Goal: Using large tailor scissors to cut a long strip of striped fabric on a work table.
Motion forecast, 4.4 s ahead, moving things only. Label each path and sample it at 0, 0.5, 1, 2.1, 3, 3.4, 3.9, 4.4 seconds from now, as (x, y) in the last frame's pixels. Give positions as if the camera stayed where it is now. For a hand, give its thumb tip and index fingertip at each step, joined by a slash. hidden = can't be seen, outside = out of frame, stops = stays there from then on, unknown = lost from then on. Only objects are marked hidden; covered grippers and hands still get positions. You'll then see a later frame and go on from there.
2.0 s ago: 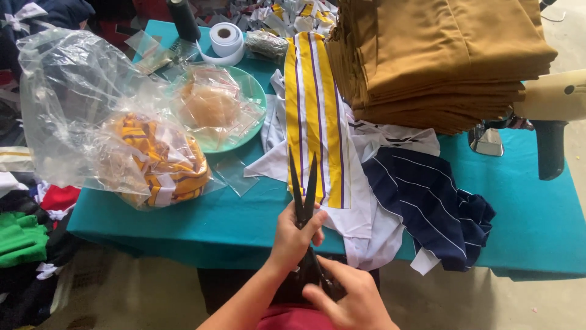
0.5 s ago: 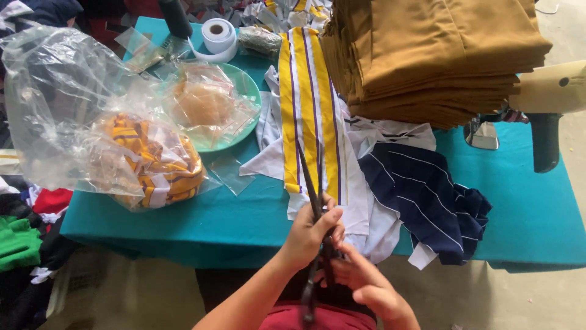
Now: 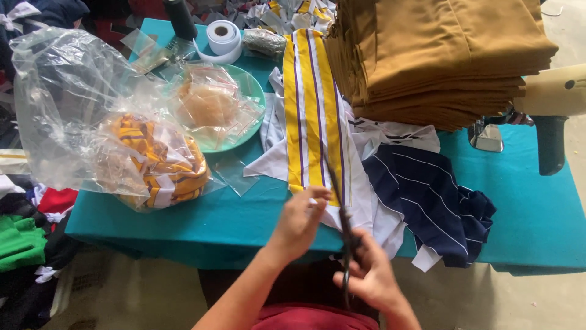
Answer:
large black tailor scissors: (345, 226) (368, 191) (367, 181) (411, 176) (347, 281) (336, 265) (330, 261) (329, 259)
left hand: (322, 201)/(332, 197) (299, 203)/(295, 197) (306, 210)/(312, 195) (327, 202)/(333, 178) (325, 191)/(326, 173) (326, 203)/(327, 174) (326, 213)/(327, 177) (321, 195)/(327, 174)
right hand: (332, 275)/(342, 237) (355, 227)/(378, 204) (347, 215)/(373, 197) (378, 208)/(403, 191) outside/(340, 302) (341, 321)/(326, 286) (319, 308)/(320, 283) (317, 306)/(318, 283)

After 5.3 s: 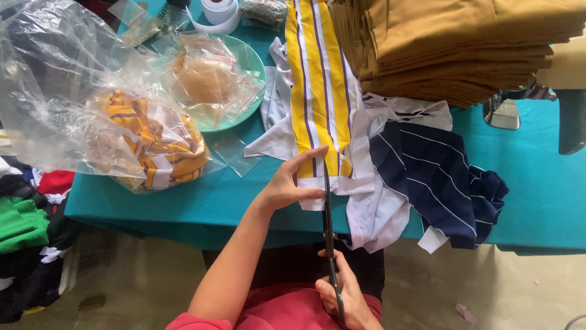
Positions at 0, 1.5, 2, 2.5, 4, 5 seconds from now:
left hand: (323, 192)/(327, 156) (323, 189)/(325, 153) (323, 189)/(326, 152) (321, 185)/(322, 151) (315, 174)/(320, 152) (321, 192)/(322, 149)
right hand: (314, 279)/(318, 256) (315, 277)/(316, 251) (314, 272)/(316, 254) (313, 275)/(315, 254) (311, 274)/(315, 254) (311, 265)/(314, 248)

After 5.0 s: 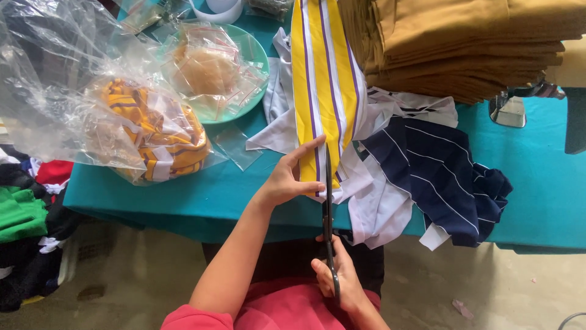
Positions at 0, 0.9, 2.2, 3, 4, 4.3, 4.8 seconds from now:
left hand: (324, 186)/(326, 143) (323, 185)/(326, 142) (322, 181)/(323, 139) (317, 165)/(321, 144) (320, 174)/(323, 139) (318, 167)/(319, 141) (321, 179)/(320, 138)

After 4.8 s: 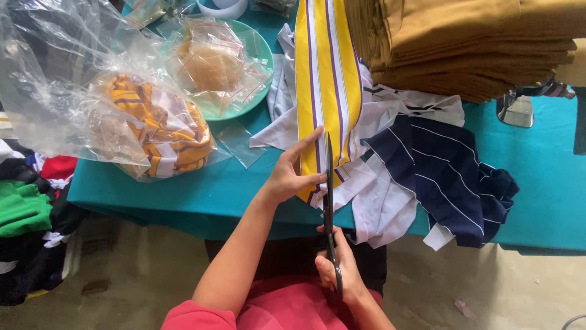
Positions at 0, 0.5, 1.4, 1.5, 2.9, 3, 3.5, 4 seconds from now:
left hand: (326, 177)/(325, 135) (321, 160)/(326, 140) (322, 165)/(327, 138) (320, 160)/(325, 139) (317, 159)/(318, 133) (318, 160)/(318, 133) (323, 175)/(321, 132) (324, 179)/(323, 133)

